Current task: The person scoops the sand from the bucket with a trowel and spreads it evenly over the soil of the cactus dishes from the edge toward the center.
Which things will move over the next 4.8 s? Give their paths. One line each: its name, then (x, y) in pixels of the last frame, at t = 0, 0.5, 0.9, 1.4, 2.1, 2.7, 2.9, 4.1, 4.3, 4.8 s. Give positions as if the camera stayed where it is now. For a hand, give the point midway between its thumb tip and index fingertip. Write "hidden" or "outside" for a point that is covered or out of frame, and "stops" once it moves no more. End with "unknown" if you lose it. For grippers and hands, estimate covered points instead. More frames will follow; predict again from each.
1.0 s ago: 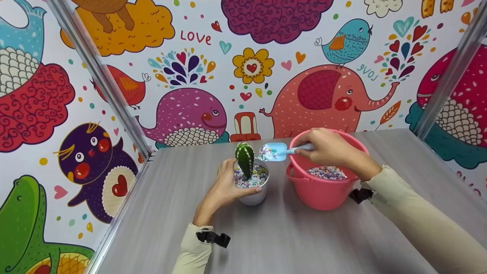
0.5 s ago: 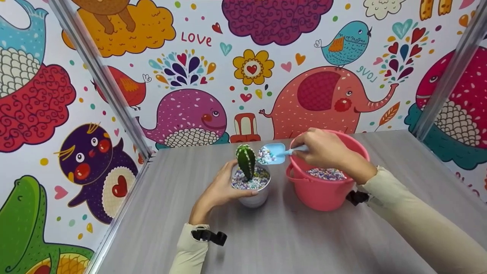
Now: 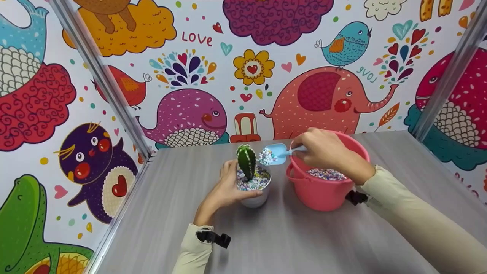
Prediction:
light blue plastic trowel: (279, 154) (278, 155) (279, 156) (278, 157) (275, 157) (271, 156) (271, 157) (264, 152) (265, 153) (270, 159)
right hand: (293, 157) (292, 158) (292, 159) (292, 159) (288, 159) (284, 159) (283, 159) (274, 154) (276, 155) (283, 161)

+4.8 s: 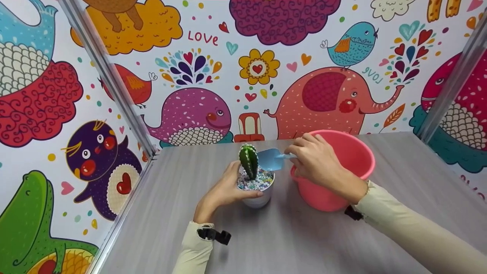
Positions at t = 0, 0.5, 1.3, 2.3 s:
light blue plastic trowel: (275, 158) (274, 159) (276, 153) (330, 160)
right hand: (288, 161) (287, 162) (293, 161) (343, 164)

